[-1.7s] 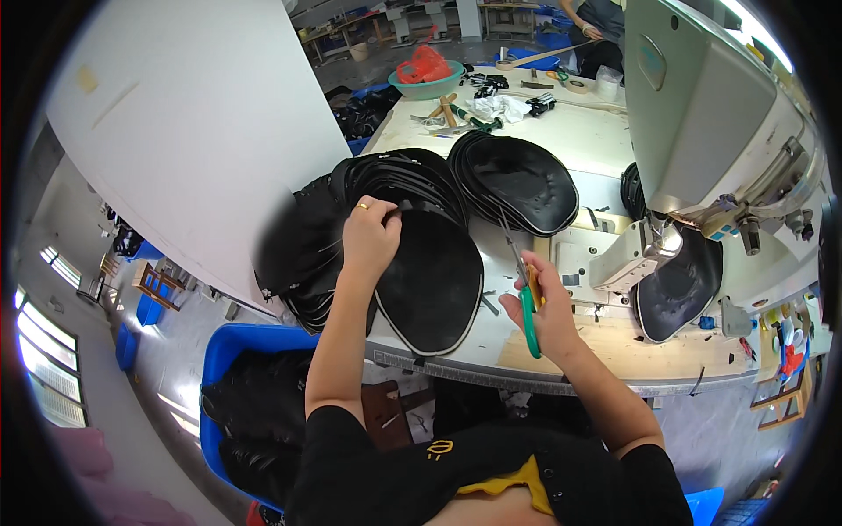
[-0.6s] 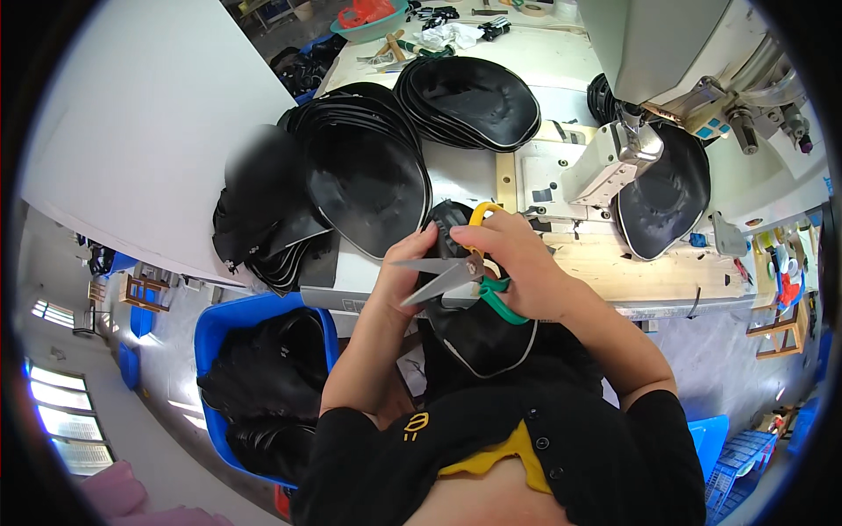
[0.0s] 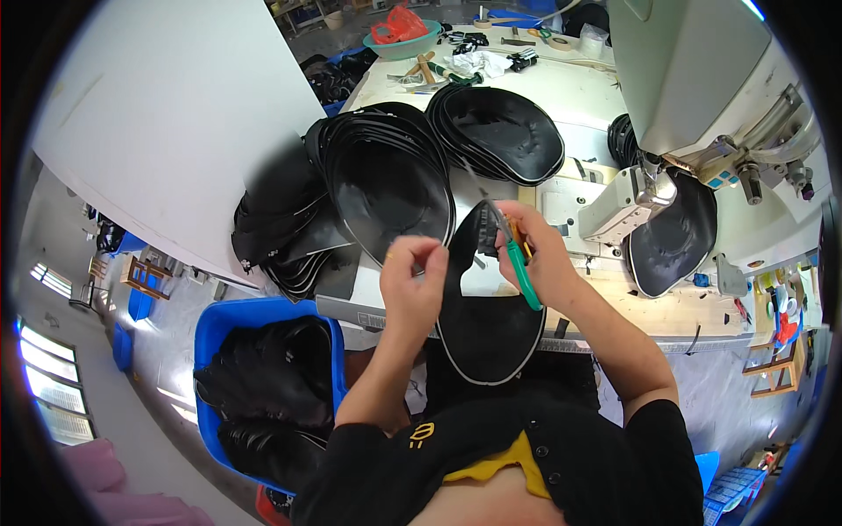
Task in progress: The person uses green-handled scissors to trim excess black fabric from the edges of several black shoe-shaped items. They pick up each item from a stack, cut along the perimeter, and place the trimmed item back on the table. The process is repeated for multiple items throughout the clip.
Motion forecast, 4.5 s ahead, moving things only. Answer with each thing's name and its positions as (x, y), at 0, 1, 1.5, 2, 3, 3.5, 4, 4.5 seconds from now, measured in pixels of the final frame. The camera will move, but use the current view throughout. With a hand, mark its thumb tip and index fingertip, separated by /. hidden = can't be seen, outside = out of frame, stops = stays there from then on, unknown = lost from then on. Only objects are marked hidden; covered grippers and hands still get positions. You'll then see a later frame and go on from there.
green and yellow scissors: (514, 246) (501, 278) (525, 247) (535, 247) (606, 328) (584, 329) (585, 327) (573, 316)
black shoe upper with white edging: (489, 309) (471, 348) (477, 344) (474, 337) (525, 337) (531, 336) (535, 337) (522, 338)
left hand: (445, 250)/(439, 241) (493, 291)/(493, 290) (490, 285)/(496, 286) (467, 284)/(476, 282) (520, 303)/(526, 296) (521, 300)/(527, 299) (536, 306)/(541, 301) (537, 296)/(538, 276)
right hand: (499, 258)/(491, 211) (499, 291)/(495, 247) (506, 273)/(505, 234) (510, 268)/(514, 238) (598, 346)/(607, 305) (581, 343)/(591, 308) (586, 345)/(594, 308) (565, 331)/(580, 293)

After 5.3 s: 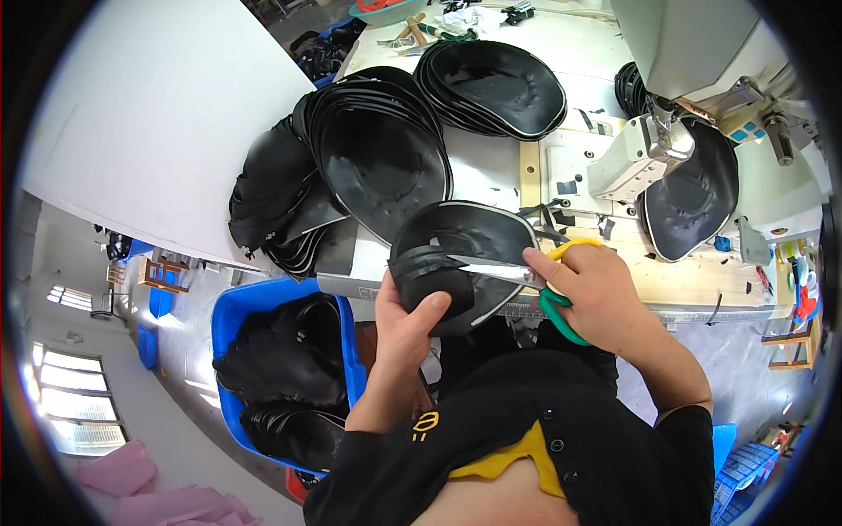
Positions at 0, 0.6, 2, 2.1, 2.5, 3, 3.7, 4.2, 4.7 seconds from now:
green and yellow scissors: (535, 277) (526, 276) (538, 282) (545, 280) (551, 277) (564, 265) (553, 279) (555, 280) (565, 276)
black shoe upper with white edging: (463, 259) (458, 268) (490, 270) (486, 272) (499, 269) (507, 280) (504, 280) (496, 278) (497, 281)
left hand: (442, 292)/(426, 258) (432, 298)/(425, 266) (479, 297)/(478, 277) (474, 289)/(472, 270) (489, 297)/(485, 274) (486, 289)/(487, 274) (482, 291)/(480, 268) (467, 285)/(461, 256) (458, 295)/(456, 262)
right hand: (547, 297)/(534, 254) (542, 287)/(519, 250) (553, 298)/(531, 255) (557, 298)/(539, 255) (566, 292)/(543, 248) (569, 288)/(558, 239) (566, 291)/(551, 250) (563, 299)/(553, 251) (562, 322)/(559, 256)

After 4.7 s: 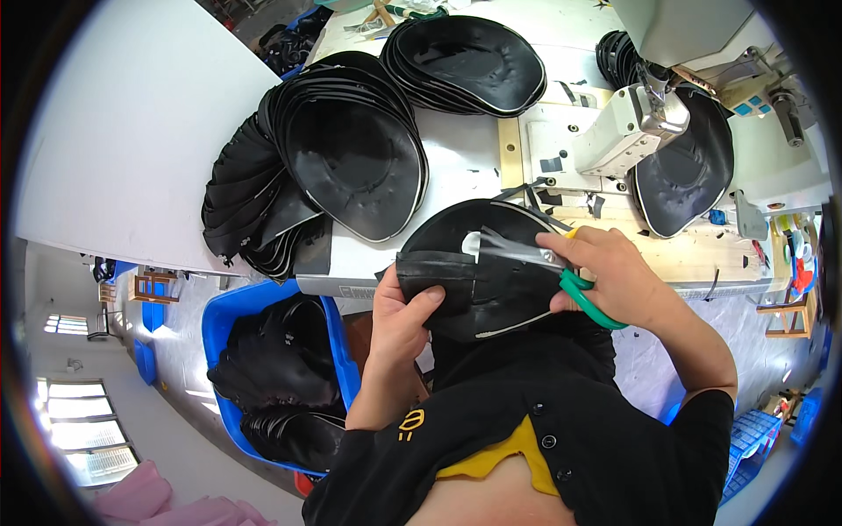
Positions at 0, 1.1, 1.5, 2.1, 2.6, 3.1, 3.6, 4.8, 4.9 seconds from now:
green and yellow scissors: (555, 262) (534, 280) (536, 280) (542, 273) (522, 274) (540, 274) (539, 274) (562, 236) (552, 248)
black shoe upper with white edging: (482, 272) (494, 266) (494, 266) (496, 264) (501, 264) (510, 278) (510, 280) (500, 279) (495, 274)
left hand: (441, 290)/(435, 255) (468, 304)/(470, 280) (469, 301)/(471, 277) (470, 295)/(472, 274) (488, 299)/(489, 278) (482, 284)/(486, 271) (483, 288)/(486, 275) (437, 262)/(440, 235) (438, 255)/(439, 230)
right hand: (555, 311)/(547, 241) (544, 320)/(529, 260) (548, 314)/(528, 257) (551, 320)/(537, 254) (521, 321)/(509, 252) (548, 319)/(538, 252) (544, 301)/(536, 248) (542, 272)/(550, 207) (543, 283)/(545, 221)

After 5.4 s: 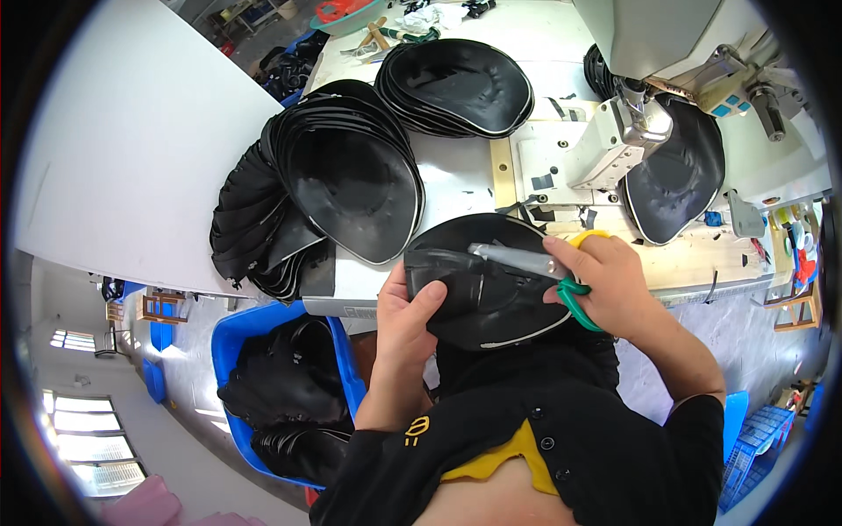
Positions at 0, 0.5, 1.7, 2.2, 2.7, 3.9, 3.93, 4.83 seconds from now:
green and yellow scissors: (555, 268) (562, 242) (578, 211) (580, 210) (584, 206) (501, 231) (504, 227) (473, 200)
black shoe upper with white edging: (487, 283) (478, 266) (473, 98) (471, 88) stops
black shoe upper with white edging: (354, 195) (354, 195) (354, 195) (354, 195) (350, 194) (479, 311) (479, 311) (448, 310)
left hand: (440, 283)/(437, 248) (347, 270)/(375, 229) (393, 53)/(390, 46) (389, 57)/(370, 41) (313, 151)/(308, 139) (423, 223)/(458, 243) (417, 223)/(457, 242) (432, 244)/(428, 243)
right hand: (556, 294)/(550, 243) (550, 259)/(562, 209) (566, 227)/(559, 201) (568, 227)/(561, 201) (575, 217)/(566, 193) (490, 252)/(489, 199) (490, 250)/(491, 197) (466, 238)/(453, 187)

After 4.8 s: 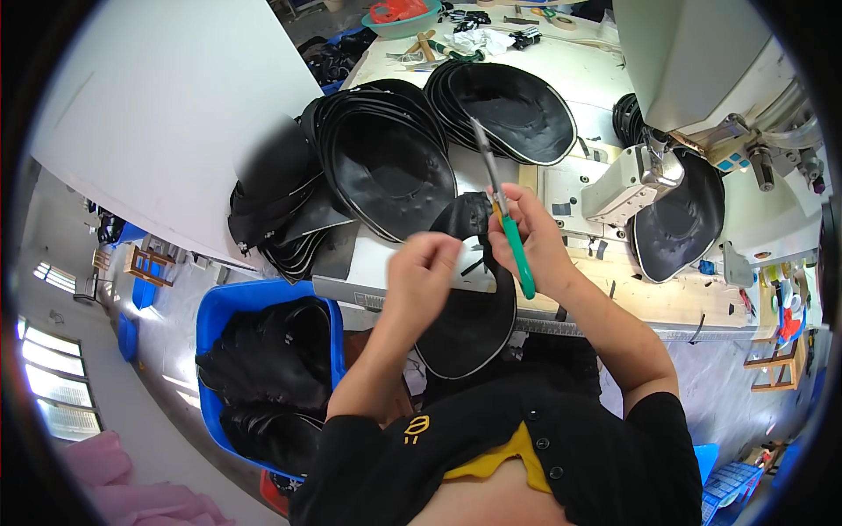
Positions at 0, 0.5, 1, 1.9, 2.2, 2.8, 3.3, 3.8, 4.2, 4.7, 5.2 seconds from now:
green and yellow scissors: (503, 210) (495, 232) (531, 231) (554, 265) (571, 256) (527, 222) (514, 230) (561, 294) (559, 294) stops
black shoe upper with white edging: (470, 302) (470, 299) (474, 281) (481, 273) (486, 271) (483, 286) (502, 301) (501, 303) (494, 295) (498, 295) (505, 300)
left hand: (458, 244)/(452, 243) (476, 264)/(485, 275) (491, 271)/(502, 269) (487, 262)/(495, 259) (495, 261)/(501, 260) (474, 278)/(475, 273) (474, 286)/(481, 252) (462, 267)/(468, 263) (480, 287)/(476, 271) (492, 301)/(490, 281) (491, 303)/(493, 280)
right hand: (489, 244)/(488, 196) (490, 250)/(488, 204) (513, 262)/(513, 210) (564, 280)/(554, 245) (546, 281)/(558, 233) (510, 254)/(504, 203) (502, 269)/(484, 217) (561, 328)/(561, 273) (567, 319)/(564, 271) (566, 312)/(555, 267) (568, 303)/(554, 263)

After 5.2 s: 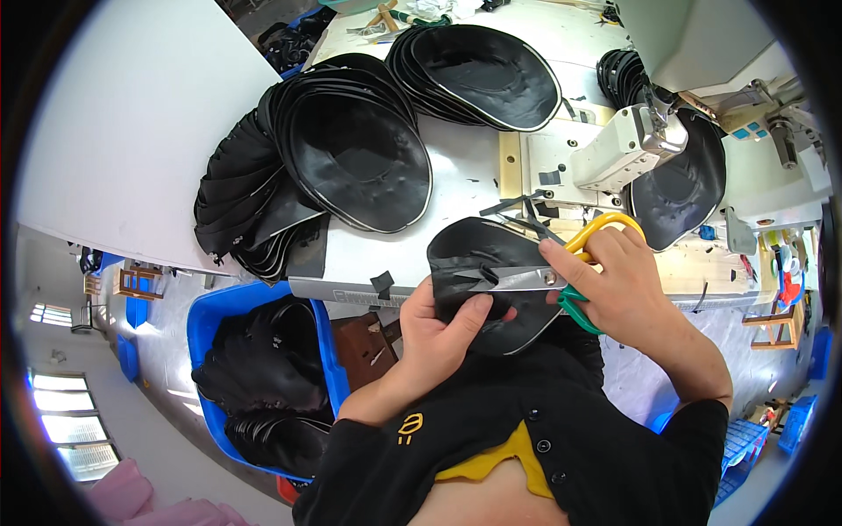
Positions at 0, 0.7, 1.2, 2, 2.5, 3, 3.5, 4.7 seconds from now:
green and yellow scissors: (551, 277) (555, 278) (556, 281) (528, 295) (535, 292) (538, 289) (532, 284) (549, 241)
black shoe upper with white edging: (496, 285) (503, 282) (510, 282) (482, 282) (491, 285) (500, 288) (486, 286) (463, 256)
left hand: (480, 296)/(481, 270) (482, 296)/(476, 286) (493, 300)/(477, 289) (439, 276)/(430, 260) (465, 296)/(450, 278) (483, 311)/(470, 290) (451, 283)/(441, 266) (397, 228)/(397, 194)
right hand: (566, 286)/(549, 245) (575, 288)/(555, 246) (566, 298)/(555, 251) (524, 337)/(524, 271) (535, 333)/(530, 268) (540, 323)/(535, 264) (534, 321)/(533, 260) (539, 276)/(529, 216)

